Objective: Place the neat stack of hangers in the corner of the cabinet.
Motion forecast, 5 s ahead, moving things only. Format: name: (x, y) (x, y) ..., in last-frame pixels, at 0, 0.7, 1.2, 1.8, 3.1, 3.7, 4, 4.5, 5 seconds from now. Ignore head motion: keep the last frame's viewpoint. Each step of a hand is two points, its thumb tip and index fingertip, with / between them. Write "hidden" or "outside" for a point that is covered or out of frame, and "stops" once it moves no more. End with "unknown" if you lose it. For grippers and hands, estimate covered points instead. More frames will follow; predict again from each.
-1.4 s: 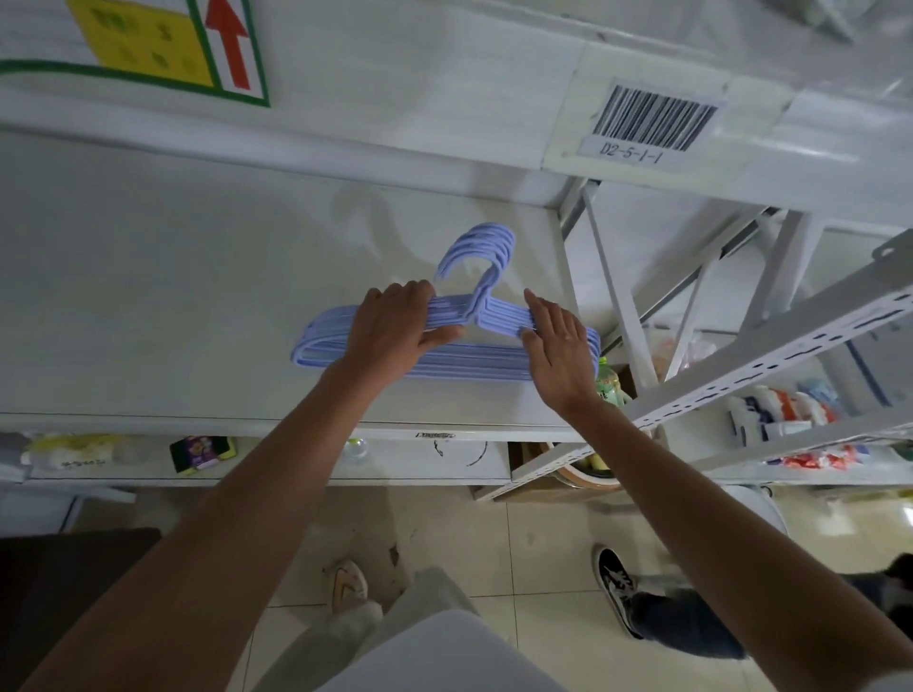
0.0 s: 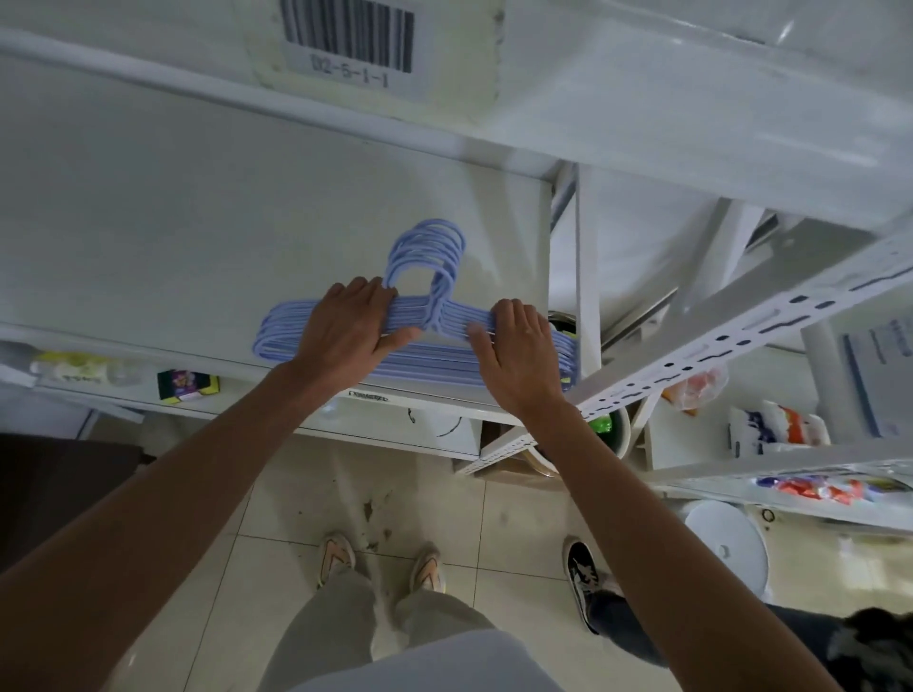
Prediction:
stack of light blue plastic hangers: (425, 320) (426, 331) (273, 367) (4, 614) outside outside outside outside outside
left hand: (417, 318)/(379, 302) (384, 324)/(336, 322) (238, 412)/(200, 436) outside outside outside outside outside outside
right hand: (478, 320)/(497, 332) (464, 337)/(499, 335) (325, 354)/(366, 341) (53, 562)/(134, 521) outside outside outside outside/(6, 148) outside/(13, 149)

